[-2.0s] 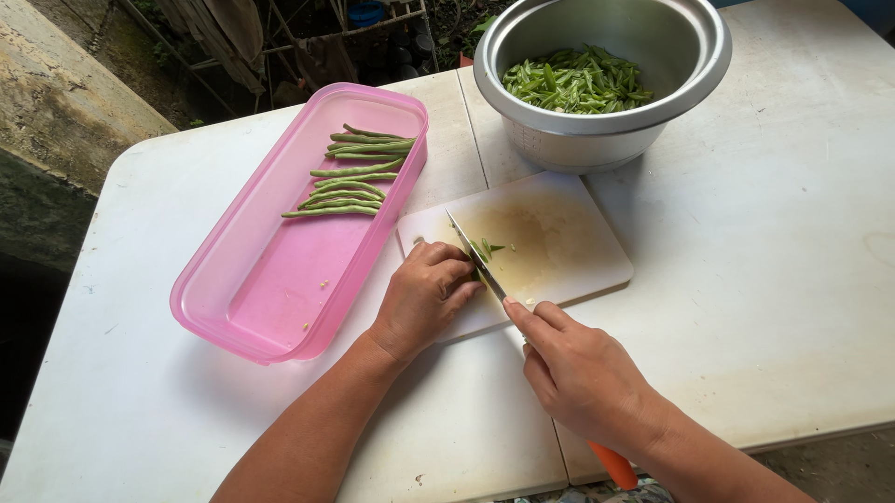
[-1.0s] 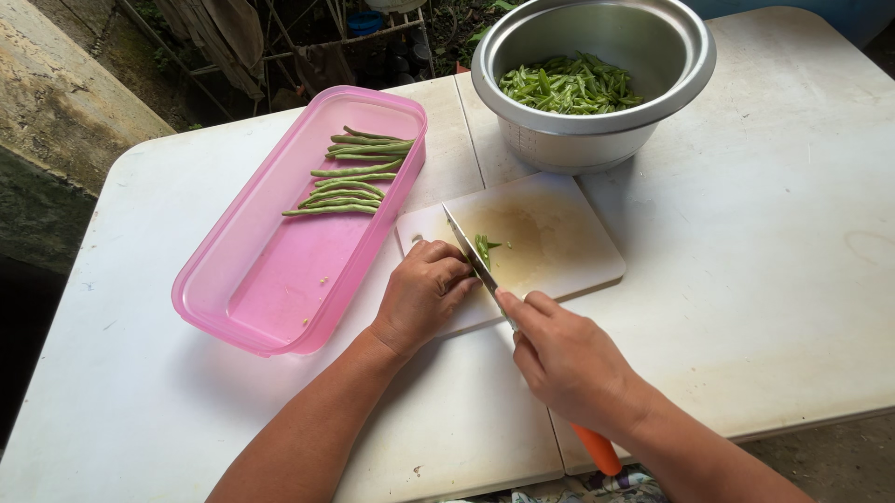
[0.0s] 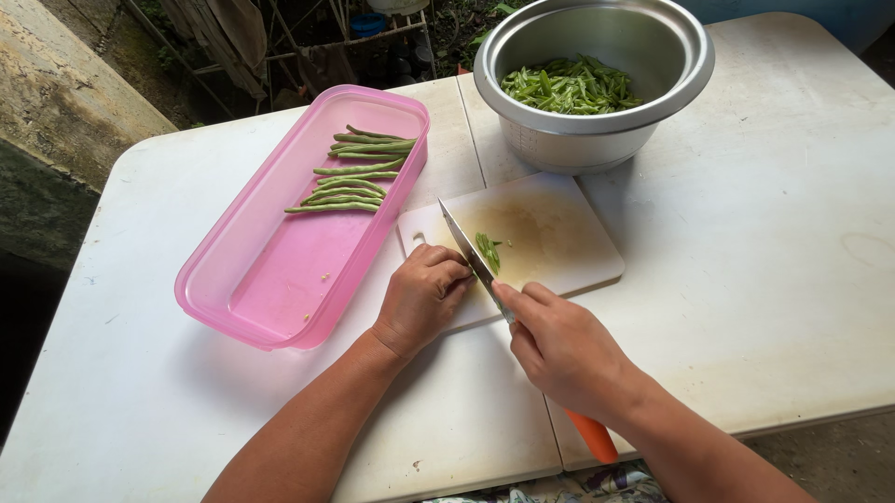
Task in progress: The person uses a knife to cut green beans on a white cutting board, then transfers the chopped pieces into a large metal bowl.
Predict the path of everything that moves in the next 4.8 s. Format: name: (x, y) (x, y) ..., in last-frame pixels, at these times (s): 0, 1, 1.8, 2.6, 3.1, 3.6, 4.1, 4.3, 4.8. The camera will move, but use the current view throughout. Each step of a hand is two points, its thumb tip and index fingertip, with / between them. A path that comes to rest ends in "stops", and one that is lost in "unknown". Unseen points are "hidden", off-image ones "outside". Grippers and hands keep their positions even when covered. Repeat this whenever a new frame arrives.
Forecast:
knife with orange handle: (520, 326) (517, 294) (533, 266) (442, 272) (417, 255) (443, 253) (512, 261) (523, 301) (533, 288)
long green bean: hidden hidden hidden hidden hidden hidden (354, 157) (461, 263) (466, 286)
left hand: (471, 283)/(469, 275) (471, 283)/(465, 281) (482, 238)/(482, 229) (344, 205)/(345, 199) (345, 197)/(351, 199) (335, 187)/(337, 188) (354, 160)/(351, 144) (462, 245)/(450, 201) (468, 267)/(463, 230)
right hand: (519, 330)/(499, 285) (514, 288)/(497, 251) (536, 271)/(523, 224) (446, 284)/(423, 235) (425, 272)/(400, 223) (447, 268)/(425, 219) (510, 257)/(486, 221) (519, 288)/(490, 255) (532, 285)/(509, 249)

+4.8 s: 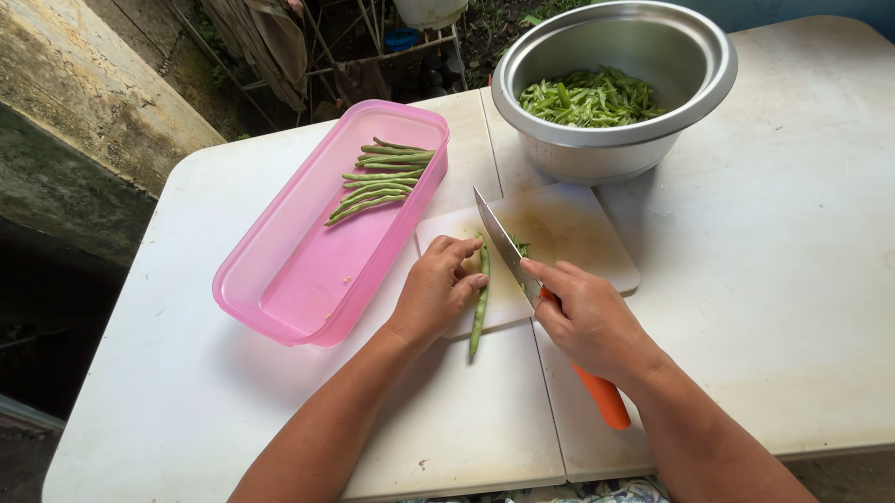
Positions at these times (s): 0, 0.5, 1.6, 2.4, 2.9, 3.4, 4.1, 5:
knife with orange handle: (545, 303) (538, 303) (530, 309) (546, 321) (524, 307) (544, 330) (520, 305) (547, 326)
left hand: (483, 280)/(479, 244) (482, 278)/(480, 245) (487, 286)/(491, 257) (485, 284)/(489, 258) (486, 285)/(489, 264) (487, 285)/(487, 265) (485, 288)/(487, 269) (481, 295)/(485, 272)
right hand: (544, 300)/(523, 264) (539, 304)/(517, 262) (525, 313)/(510, 269) (538, 316)/(522, 274) (518, 305)/(501, 266) (536, 329)/(519, 285) (512, 303)/(496, 264) (541, 324)/(522, 282)

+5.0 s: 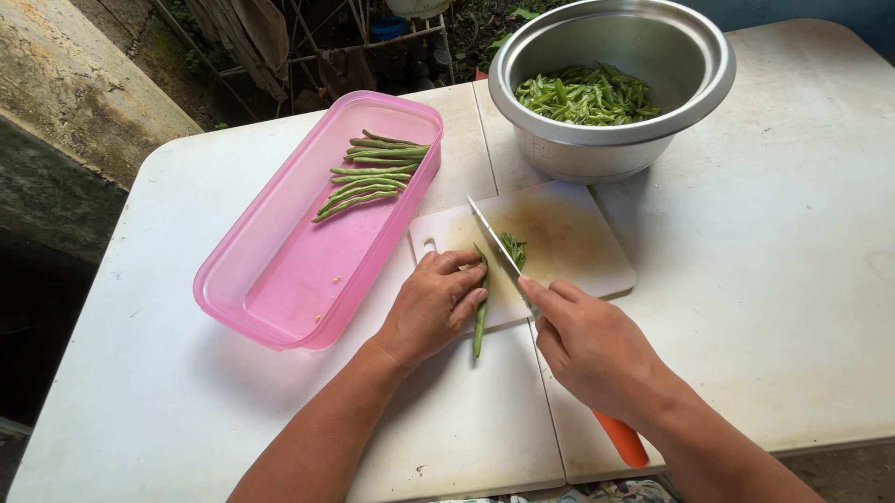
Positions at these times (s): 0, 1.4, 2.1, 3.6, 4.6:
knife with orange handle: (550, 327) (548, 331) (558, 348) (550, 341) (546, 320)
right hand: (544, 324)/(524, 281) (542, 327)/(521, 286) (549, 343)/(524, 292) (544, 344)/(519, 291) (543, 321)/(523, 275)

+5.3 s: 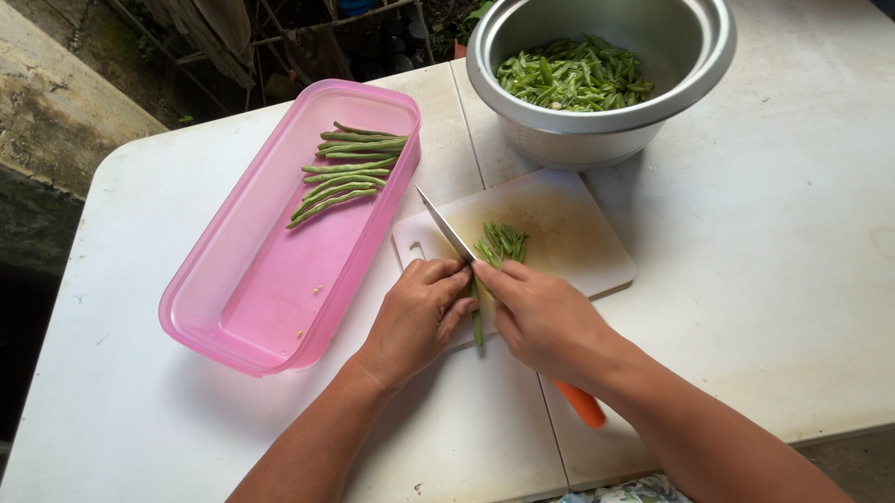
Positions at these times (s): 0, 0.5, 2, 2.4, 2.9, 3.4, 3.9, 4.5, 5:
knife with orange handle: (505, 303) (544, 347) (498, 302) (532, 333) (537, 351) (493, 304) (538, 353) (514, 337) (518, 344)
left hand: (476, 306)/(474, 275) (471, 292)/(465, 259) (468, 287)/(468, 272) (468, 285)/(466, 271) (469, 288)/(468, 277) (467, 290)/(466, 277) (464, 291)/(466, 278) (464, 303)/(468, 282) (473, 329)/(468, 292)
right hand: (500, 304)/(478, 264) (539, 345)/(513, 300) (491, 305)/(474, 262) (526, 327)/(504, 284) (531, 349)/(504, 300) (483, 299)/(465, 265) (531, 353)/(505, 301) (508, 337)/(487, 291) (505, 340)/(487, 294)

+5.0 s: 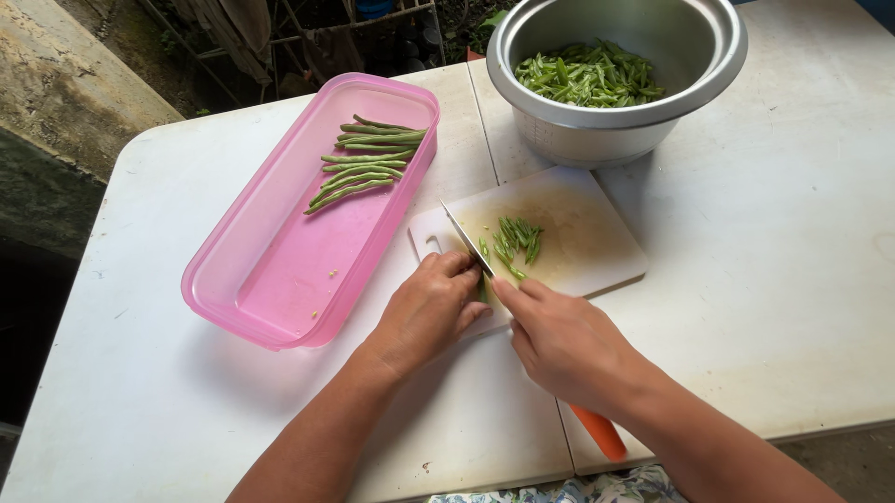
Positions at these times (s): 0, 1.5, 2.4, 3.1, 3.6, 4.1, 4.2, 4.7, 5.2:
knife with orange handle: (529, 328) (523, 317) (529, 320) (546, 334) (523, 323) (537, 346) (543, 348) (542, 352) (504, 308)
long green bean: (481, 285) (484, 279) (481, 276) (475, 264) (478, 275) stops
left hand: (483, 314)/(480, 278) (485, 297)/(480, 273) (484, 294)/(479, 277) (479, 289)/(476, 269) stops
right hand: (516, 324)/(499, 280) (514, 318)/(496, 274) (520, 313)/(500, 273) (541, 328)/(514, 284) (515, 316)/(497, 274) (530, 346)/(508, 295) (537, 341)/(512, 298) (534, 349)/(511, 304) (498, 304)/(481, 263)

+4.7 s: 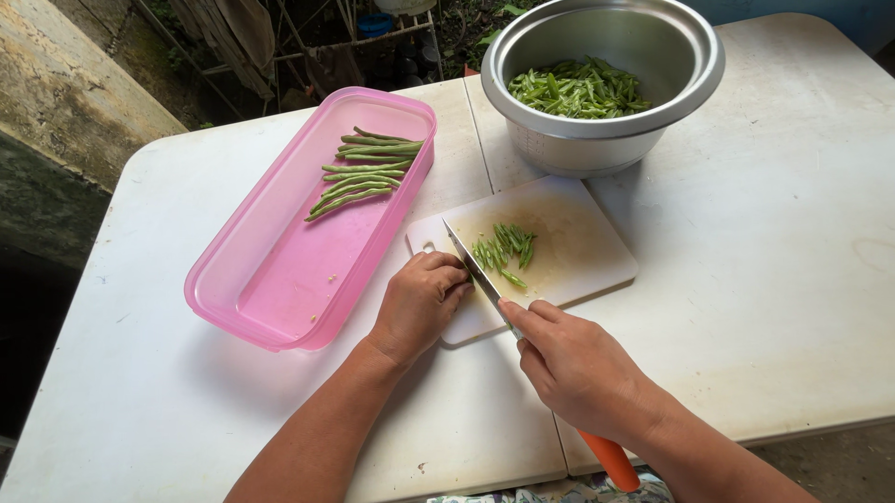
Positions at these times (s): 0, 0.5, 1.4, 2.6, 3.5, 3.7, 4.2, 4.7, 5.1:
knife with orange handle: (534, 349) (498, 307) (525, 339) (623, 310) (569, 329) (569, 327) (618, 216) (636, 112) (646, 122)
bunch of sliced green bean pieces: (505, 250) (505, 250) (505, 250) (513, 252) (499, 255) (500, 252) (548, 109) (582, 81) hidden
left hand: (469, 288)/(466, 276) (467, 289)/(465, 278) (468, 285)/(463, 278) (520, 299)/(488, 237) (496, 281)/(484, 229) (494, 275)/(485, 228) (527, 136)/(526, 83) (535, 47)/outside (550, 70)/(555, 37)
right hand: (526, 346)/(505, 302) (492, 303)/(476, 264) (520, 334)/(497, 292) (615, 290)/(607, 259) (567, 311)/(542, 281) (568, 307)/(540, 280) (622, 185)/(592, 154) (646, 84)/(632, 38) (653, 96)/(629, 47)

